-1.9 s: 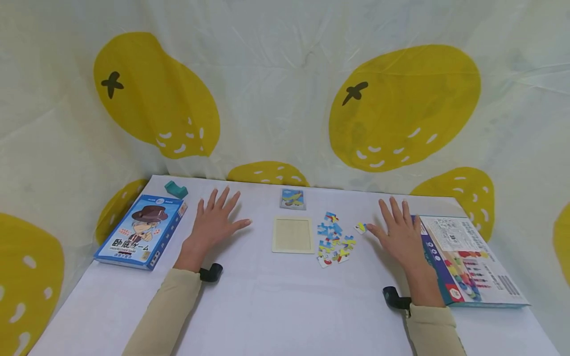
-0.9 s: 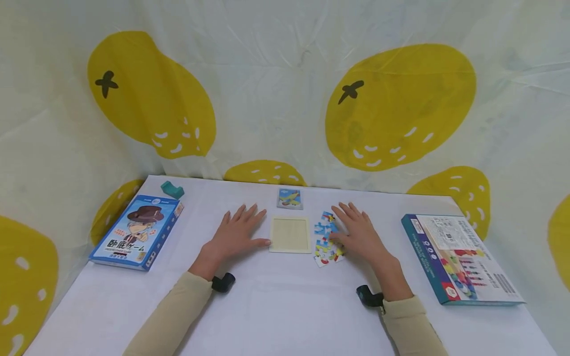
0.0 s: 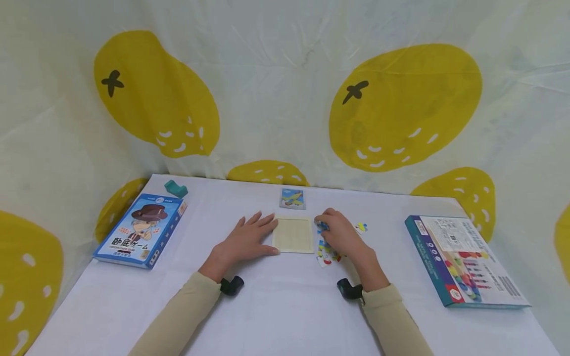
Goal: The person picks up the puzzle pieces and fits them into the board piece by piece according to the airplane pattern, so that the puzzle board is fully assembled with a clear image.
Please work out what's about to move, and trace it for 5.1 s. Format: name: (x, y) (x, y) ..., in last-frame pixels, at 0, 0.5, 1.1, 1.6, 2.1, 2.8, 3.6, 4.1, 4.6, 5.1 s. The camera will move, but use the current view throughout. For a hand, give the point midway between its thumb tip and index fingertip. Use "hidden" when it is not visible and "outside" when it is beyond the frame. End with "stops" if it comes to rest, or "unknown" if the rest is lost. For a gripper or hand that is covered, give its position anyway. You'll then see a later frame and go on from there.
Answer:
blue sky corner puzzle piece: (322, 227) (321, 227) (320, 228) (311, 224) (298, 224) (287, 225) (281, 225) stops
right hand: (324, 228) (325, 228) (324, 228) (316, 223) (303, 220) (294, 219) (290, 221) (290, 224) (291, 223) (314, 217)

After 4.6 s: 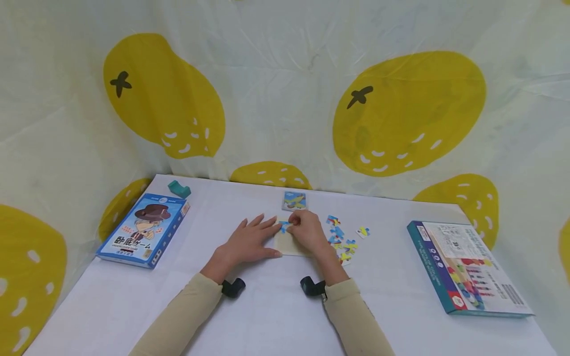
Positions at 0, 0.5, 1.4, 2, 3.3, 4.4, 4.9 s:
blue sky edge puzzle piece: (337, 231) (336, 231) (335, 231) (334, 231) (310, 226) (292, 225) (291, 227)
right hand: (293, 226) (316, 220) (342, 232) (342, 232) (316, 224) (301, 222) (300, 222)

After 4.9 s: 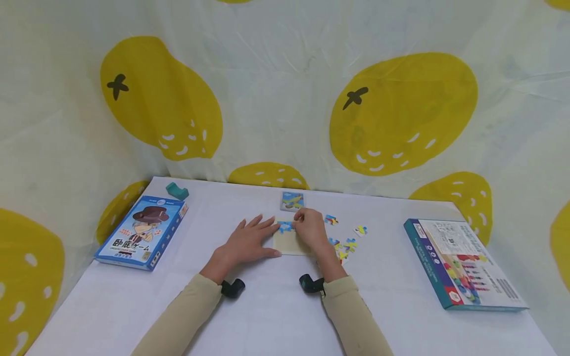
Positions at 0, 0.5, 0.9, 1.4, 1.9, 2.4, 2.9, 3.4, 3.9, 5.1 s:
blue puzzle piece with red airplane tail: (331, 220) (331, 220) (331, 220) (331, 220) (331, 220) (331, 220) (330, 219) (333, 218) (326, 217) (306, 227)
right hand: (298, 222) (299, 223) (301, 224) (300, 226) (306, 223) (329, 218) (335, 221) (338, 221) (334, 218) (309, 222)

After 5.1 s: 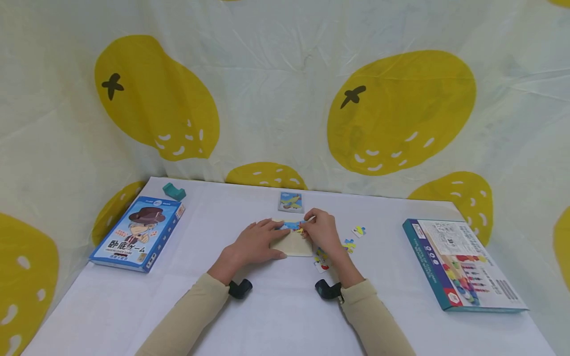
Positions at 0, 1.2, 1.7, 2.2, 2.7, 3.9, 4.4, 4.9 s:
blue and yellow edge puzzle piece: (322, 249) (322, 249) (322, 249) (322, 249) (322, 249) (319, 248) (300, 236) (287, 236)
right hand: (307, 223) (307, 228) (309, 228) (312, 229) (322, 245) (324, 248) (304, 233) (296, 232)

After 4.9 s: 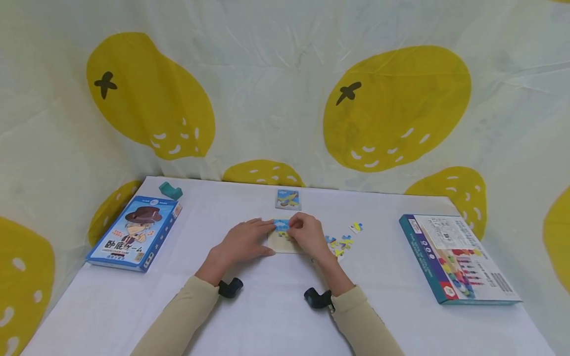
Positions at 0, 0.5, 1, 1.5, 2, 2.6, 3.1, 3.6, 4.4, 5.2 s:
right hand: (293, 229) (289, 230) (284, 236) (286, 233) (285, 234) (285, 234) (289, 234) (327, 232) (350, 243) (354, 237)

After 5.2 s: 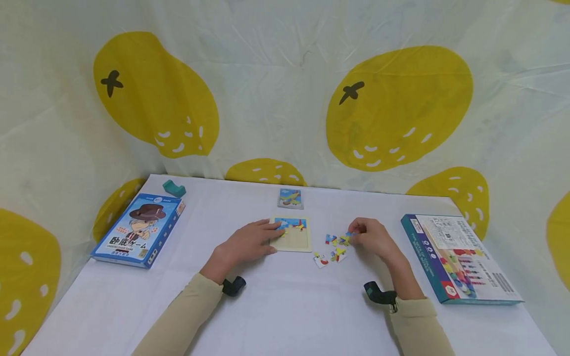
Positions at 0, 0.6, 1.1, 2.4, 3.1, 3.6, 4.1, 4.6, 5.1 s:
yellow and blue airplane body puzzle piece: (347, 238) (334, 230) (314, 231) (288, 232) stops
right hand: (355, 236) (341, 227) (323, 228) (296, 228) (296, 229) (298, 229) (300, 227) (315, 222) (334, 236)

